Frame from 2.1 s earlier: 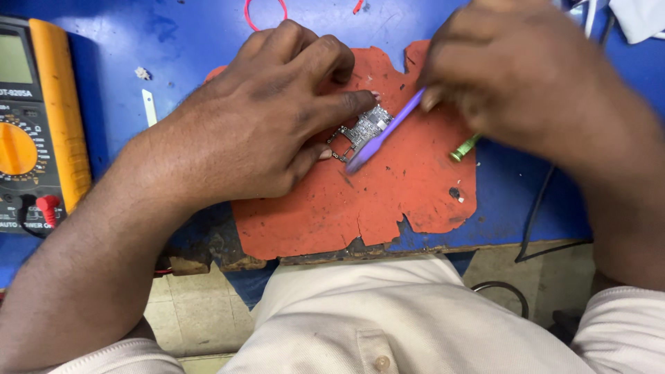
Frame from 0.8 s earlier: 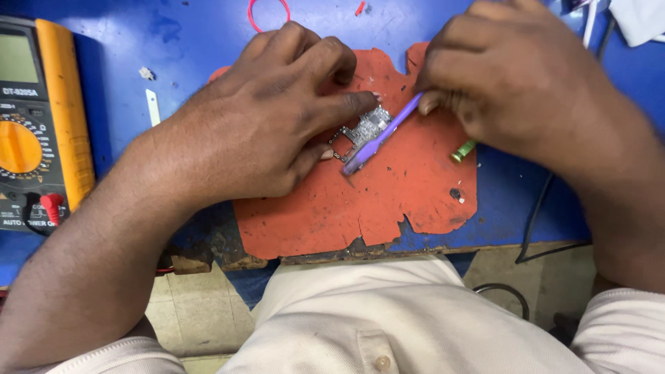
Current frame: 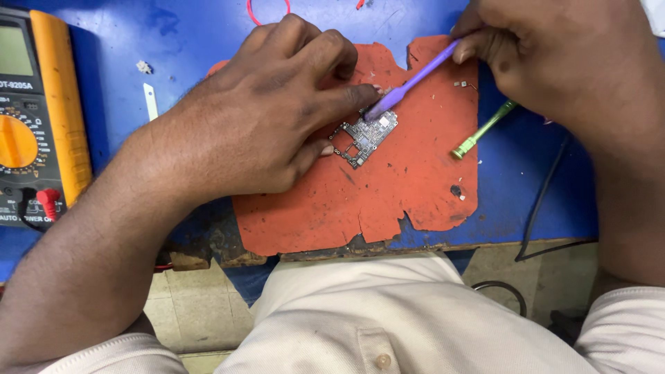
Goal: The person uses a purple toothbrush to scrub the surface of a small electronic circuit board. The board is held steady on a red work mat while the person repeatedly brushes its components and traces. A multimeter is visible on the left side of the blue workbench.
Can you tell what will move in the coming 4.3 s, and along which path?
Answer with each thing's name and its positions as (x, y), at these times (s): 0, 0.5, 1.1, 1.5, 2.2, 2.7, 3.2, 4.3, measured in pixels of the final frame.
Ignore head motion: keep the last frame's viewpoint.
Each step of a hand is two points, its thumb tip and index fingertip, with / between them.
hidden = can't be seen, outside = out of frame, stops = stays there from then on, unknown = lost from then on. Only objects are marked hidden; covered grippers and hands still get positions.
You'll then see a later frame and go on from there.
purple toothbrush: (419, 77) (388, 113) (384, 120) (405, 93) (416, 79) (390, 110) (417, 76) (389, 119)
right hand: (461, 40)/(466, 38) (446, 82)/(439, 78) (439, 94)/(435, 85) (454, 66)/(453, 51) (460, 51)/(467, 43) (448, 83)/(430, 71) (459, 42)/(478, 34) (458, 88)/(443, 83)

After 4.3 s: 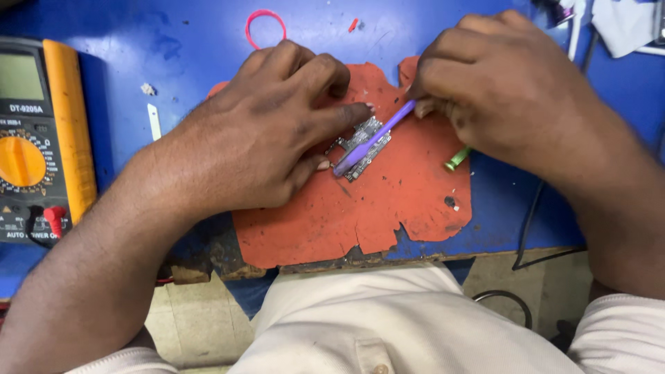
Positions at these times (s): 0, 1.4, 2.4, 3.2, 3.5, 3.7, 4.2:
purple toothbrush: (383, 131) (408, 104) (415, 106) (398, 129) (401, 115) (397, 120) (387, 117)
right hand: (450, 100)/(435, 96) (463, 67)/(448, 61) (450, 75)/(452, 66) (456, 100)/(445, 101) (452, 76)/(441, 73) (453, 89)/(441, 89) (448, 85)/(442, 91)

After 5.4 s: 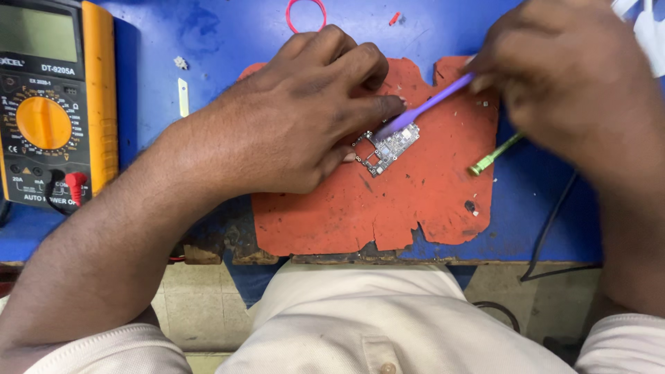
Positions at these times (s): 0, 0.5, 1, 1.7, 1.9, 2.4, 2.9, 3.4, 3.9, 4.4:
purple toothbrush: (431, 102) (427, 112) (428, 105) (411, 127) (437, 99) (429, 108) (417, 119) (445, 93) (419, 116) (433, 101)
right hand: (497, 71)/(486, 79) (492, 87)/(484, 86) (498, 79)/(488, 82) (485, 101)/(474, 107) (501, 75)/(484, 76) (491, 81)/(484, 81) (488, 95)/(474, 100) (503, 61)/(491, 73) (490, 85)/(482, 96) (507, 73)/(484, 78)

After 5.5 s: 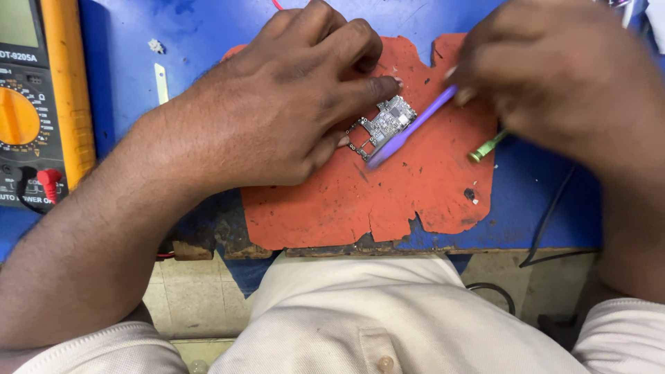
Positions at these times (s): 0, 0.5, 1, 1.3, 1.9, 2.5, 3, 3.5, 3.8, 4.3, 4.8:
purple toothbrush: (421, 118) (427, 91) (427, 94) (429, 100) (416, 108) (409, 113) (432, 84) (419, 95) (414, 102) (421, 91) (431, 87)
right hand: (499, 86)/(485, 94) (490, 60)/(477, 67) (497, 62)/(482, 64) (485, 70)/(475, 68) (489, 68)/(471, 70) (488, 90)/(467, 85) (495, 54)/(483, 56) (488, 60)/(477, 61) (499, 66)/(478, 67) (472, 62)/(475, 61) (491, 58)/(485, 58)

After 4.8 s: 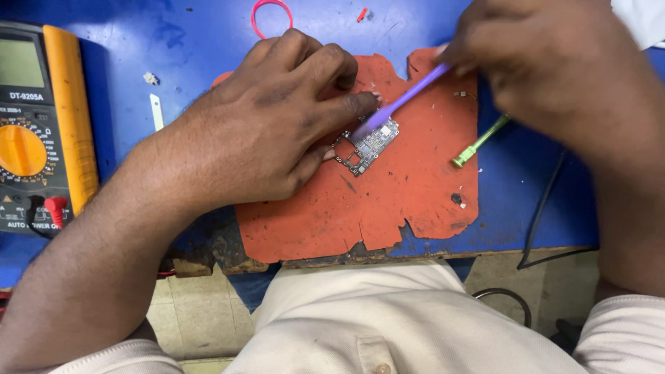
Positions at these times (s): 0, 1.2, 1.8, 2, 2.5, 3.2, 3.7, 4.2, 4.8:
purple toothbrush: (408, 96) (387, 124) (389, 120) (422, 87) (391, 134) (401, 130) (415, 100) (404, 104) (394, 114)
right hand: (463, 65)/(456, 65) (466, 75)/(440, 80) (440, 72)/(431, 82) (463, 71)/(433, 75) (464, 99)/(433, 95) (472, 87)/(441, 85) (449, 61)/(455, 61) (448, 69)/(453, 76) (464, 77)/(446, 78)

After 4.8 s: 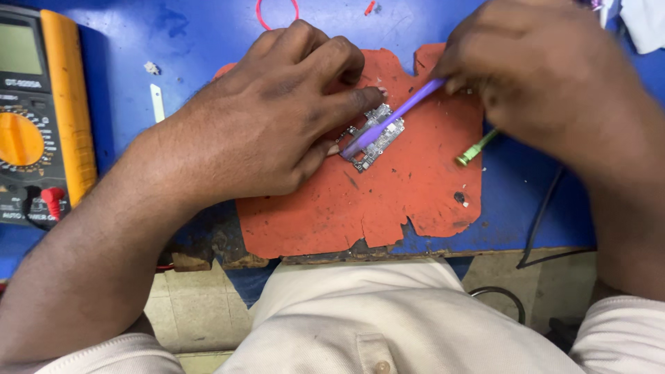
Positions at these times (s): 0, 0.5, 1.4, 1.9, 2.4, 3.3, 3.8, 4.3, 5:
purple toothbrush: (400, 111) (411, 93) (424, 80) (404, 98) (414, 89) (429, 79) (403, 111) (426, 87) (415, 106)
right hand: (472, 75)/(454, 75) (483, 56)/(463, 62) (483, 51)/(470, 58) (477, 57)/(460, 60) (490, 50)/(477, 63) (479, 65)/(458, 66) (482, 75)/(460, 78) (480, 67)/(462, 75) (500, 70)/(471, 73)

